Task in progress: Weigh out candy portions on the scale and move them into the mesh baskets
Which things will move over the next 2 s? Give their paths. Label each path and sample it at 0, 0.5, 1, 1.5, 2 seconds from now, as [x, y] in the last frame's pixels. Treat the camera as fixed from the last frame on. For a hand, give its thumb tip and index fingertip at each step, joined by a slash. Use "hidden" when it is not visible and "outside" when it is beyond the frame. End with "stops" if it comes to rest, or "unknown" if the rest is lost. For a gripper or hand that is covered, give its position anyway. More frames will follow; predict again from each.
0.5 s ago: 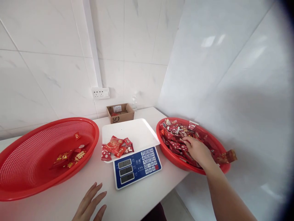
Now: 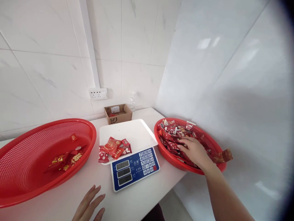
small orange-red candy packet: hidden [176, 137] [123, 142] [121, 146] [121, 146]
right hand: [179, 143]/[178, 142] [182, 138]/[181, 139] [128, 140]/[126, 142] [157, 159]/[155, 156] [146, 172]/[144, 170]

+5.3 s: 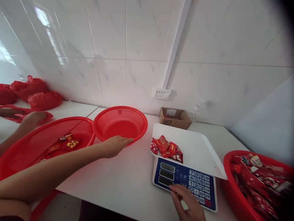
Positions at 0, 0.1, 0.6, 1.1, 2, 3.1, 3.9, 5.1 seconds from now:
red mesh basket: [120, 125] [120, 127] [120, 127] [120, 127] [120, 128] [123, 131] [123, 128] [126, 121]
bunch of red candy packets: [164, 148] [164, 148] [156, 147] [169, 139] [128, 132] stops
slim red candy packet: hidden hidden hidden [167, 154] [167, 154] [167, 145] [137, 142] hidden
left hand: [121, 146]/[132, 140] [122, 150]/[134, 144] [140, 170]/[148, 156] [162, 143]/[164, 139] [128, 151]/[130, 146] [126, 157]/[130, 151] [122, 150]/[133, 146] [150, 165]/[155, 157]

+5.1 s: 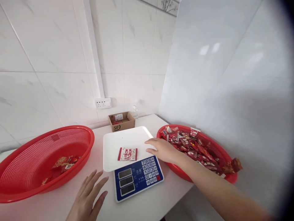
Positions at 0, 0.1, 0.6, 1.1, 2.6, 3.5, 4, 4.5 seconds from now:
white candy packet with red characters: [128, 154] [128, 154] [128, 154] [128, 154] [106, 159] [112, 160] stops
dark red and floral candy packets: hidden hidden hidden [192, 139] [123, 153] stops
left hand: [104, 191]/[108, 178] [103, 193]/[106, 179] [108, 190]/[111, 176] [102, 194]/[106, 180] [111, 173]/[120, 174] [95, 195]/[98, 186] unknown
right hand: [149, 145]/[146, 141] [162, 139]/[159, 135] [186, 150]/[180, 144] [189, 139]/[186, 133] [119, 151]/[116, 144] [175, 147]/[171, 139] [207, 145]/[201, 143] unknown

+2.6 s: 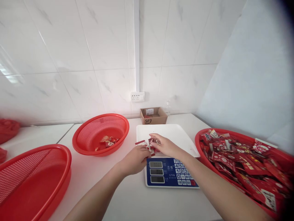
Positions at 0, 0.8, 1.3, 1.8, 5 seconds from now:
left hand: [145, 158]/[153, 162] [133, 171]/[134, 165] unknown
right hand: [152, 142]/[149, 135] [225, 155]/[219, 144] [292, 169]/[277, 163] unknown

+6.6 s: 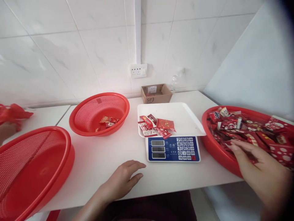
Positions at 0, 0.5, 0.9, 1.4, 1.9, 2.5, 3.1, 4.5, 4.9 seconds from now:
red candy packet with white circle: hidden hidden hidden hidden hidden [242, 133] hidden [258, 147] [264, 145]

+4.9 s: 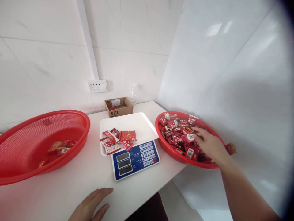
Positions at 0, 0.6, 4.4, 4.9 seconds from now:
red mesh basket: hidden outside [43, 204] [43, 207]
red candy packet with white circle: [190, 137] [123, 132] [120, 133] [120, 133]
left hand: [107, 202]/[114, 191] [97, 218]/[106, 199] [90, 143]/[91, 136] [114, 160]/[119, 144]
right hand: [196, 135]/[193, 129] [127, 130]/[123, 129] unknown

